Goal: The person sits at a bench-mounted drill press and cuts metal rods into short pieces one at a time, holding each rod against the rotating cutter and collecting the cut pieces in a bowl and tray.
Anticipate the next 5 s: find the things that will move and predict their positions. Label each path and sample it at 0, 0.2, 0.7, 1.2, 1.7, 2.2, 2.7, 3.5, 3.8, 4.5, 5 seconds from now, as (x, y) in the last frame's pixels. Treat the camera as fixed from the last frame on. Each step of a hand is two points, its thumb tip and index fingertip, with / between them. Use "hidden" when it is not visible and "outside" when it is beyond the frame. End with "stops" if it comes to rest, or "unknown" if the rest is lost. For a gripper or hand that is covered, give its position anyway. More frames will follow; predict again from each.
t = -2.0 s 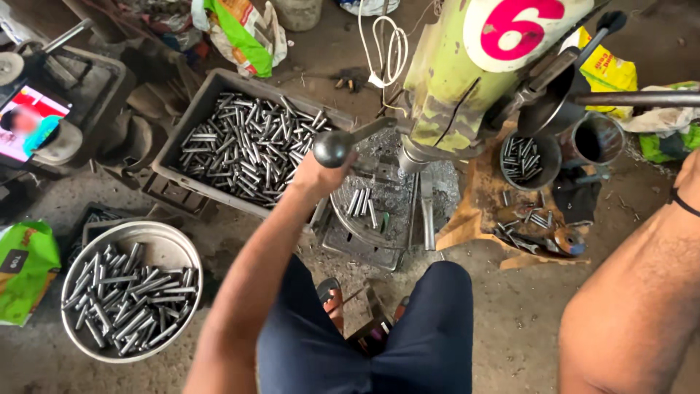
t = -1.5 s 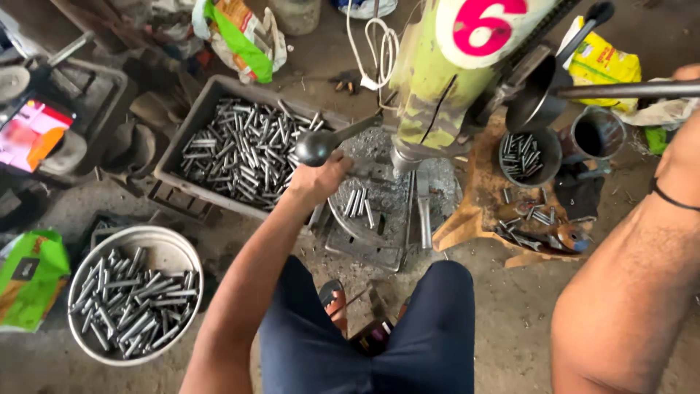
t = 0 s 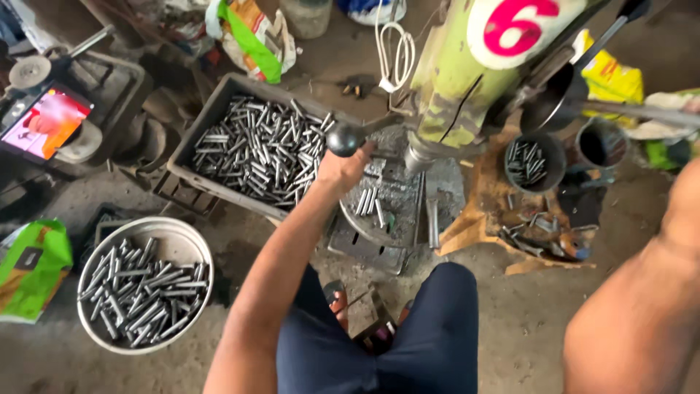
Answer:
drill press feed lever: hidden (606, 154) (552, 176) (556, 170) (549, 178) (542, 181) (540, 183) (549, 183) (548, 183) (547, 169) (544, 179)
left hand: (368, 151)/(366, 152) (375, 161)/(395, 151) (392, 198)/(380, 169) (399, 203)/(390, 170) (399, 206)/(388, 173) (396, 207)/(386, 175) (396, 207)/(386, 176) (401, 206)/(391, 171) stops

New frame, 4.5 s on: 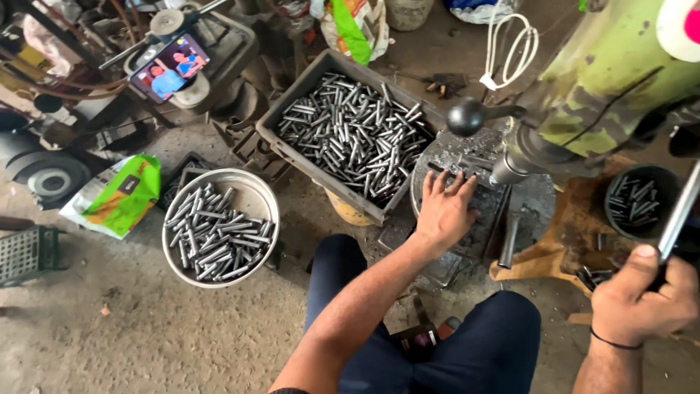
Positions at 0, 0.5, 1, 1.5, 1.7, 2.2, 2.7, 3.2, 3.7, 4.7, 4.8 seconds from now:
drill press feed lever: (680, 210) (672, 221) (672, 216) (670, 219) (669, 219) (671, 212) (667, 209) (665, 209) (664, 207) (669, 204) (671, 203)
right hand: (644, 262)/(638, 271) (642, 259)/(637, 273) (639, 255)/(633, 266) (639, 252)/(633, 263) (639, 251)/(635, 263) (634, 249)/(632, 261) (628, 249)/(628, 259) (626, 243)/(630, 256) (625, 242)/(630, 251) stops

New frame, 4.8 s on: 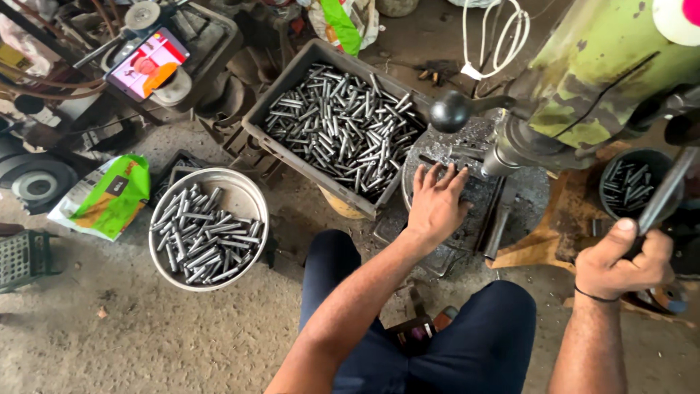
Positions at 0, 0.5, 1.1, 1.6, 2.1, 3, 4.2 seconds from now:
drill press feed lever: (667, 189) (660, 193) (657, 192) (656, 189) outside stops
thick steel bar tool: (498, 231) (498, 231) (498, 231) (498, 231) (498, 231) (530, 234) (582, 243)
long thin metal rod: (488, 213) (488, 213) (488, 213) (488, 213) (488, 213) (515, 219) hidden
left hand: (466, 207)/(464, 167) (465, 207)/(463, 168) (466, 206)/(462, 167) (466, 206)/(462, 167) (467, 212)/(469, 176) (510, 280)/(531, 275) (552, 219)/(551, 210)
right hand: (621, 228)/(627, 238) (623, 224)/(623, 235) (620, 217)/(622, 231) (618, 210)/(625, 221) (654, 326)/(625, 301) (539, 272)/(530, 262) (556, 264)/(565, 261)

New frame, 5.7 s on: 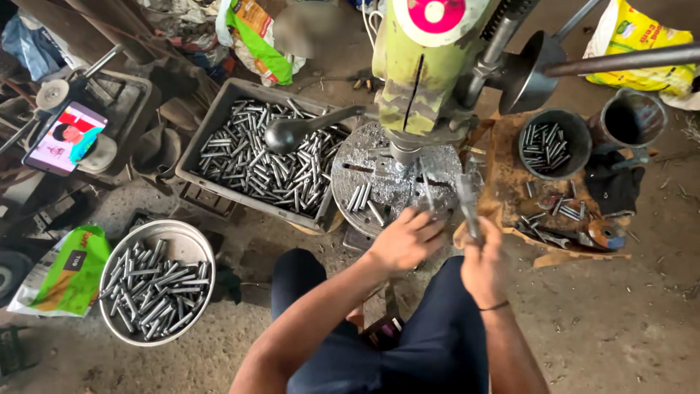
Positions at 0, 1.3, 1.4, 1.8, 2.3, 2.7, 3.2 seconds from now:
drill press feed lever: (623, 60) (623, 60) (623, 60) (623, 60) (623, 60) (623, 60) (609, 61)
thick steel bar tool: (468, 206) (427, 212) stops
short steel pin: (375, 212) (355, 227) (347, 226) (358, 159) (369, 154) hidden hidden
left hand: (431, 246)/(446, 229) (358, 239)/(352, 233) (353, 228)/(348, 223) (359, 174)/(361, 171) (367, 180)/(372, 151) (367, 157)/(368, 144) (401, 193)/(378, 153)
right hand: (472, 238)/(478, 223) (451, 246)/(451, 240) (452, 246)/(452, 240) (454, 247)/(456, 240) (472, 242)/(473, 237) (477, 221)/(479, 214) (569, 192)/(574, 190)

